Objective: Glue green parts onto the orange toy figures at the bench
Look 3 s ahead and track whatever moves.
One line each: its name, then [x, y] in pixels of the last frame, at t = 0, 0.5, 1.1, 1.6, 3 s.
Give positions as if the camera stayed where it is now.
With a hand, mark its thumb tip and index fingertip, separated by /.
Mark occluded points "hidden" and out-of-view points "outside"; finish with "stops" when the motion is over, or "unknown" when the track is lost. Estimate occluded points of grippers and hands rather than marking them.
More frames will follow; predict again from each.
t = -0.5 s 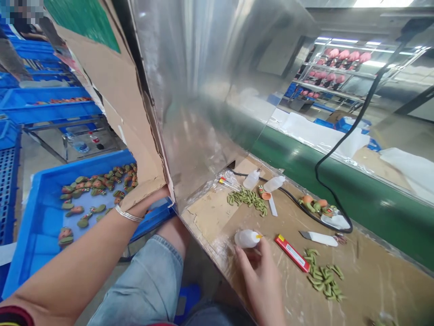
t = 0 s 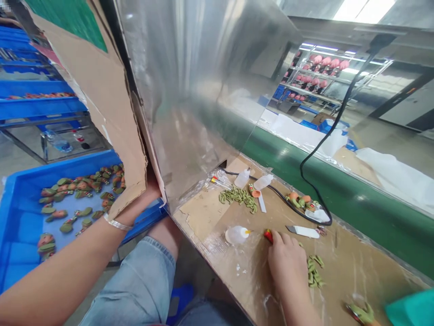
slim red blade box: [269, 237] [256, 243] [256, 243] [257, 242] [261, 240]
orange and green toy figure: hidden hidden [175, 245] [176, 244] [184, 253]
right hand: [277, 242]/[270, 234] [263, 230]/[258, 241] [264, 231]/[262, 242] [266, 232]/[263, 243] [270, 235]/[270, 237]

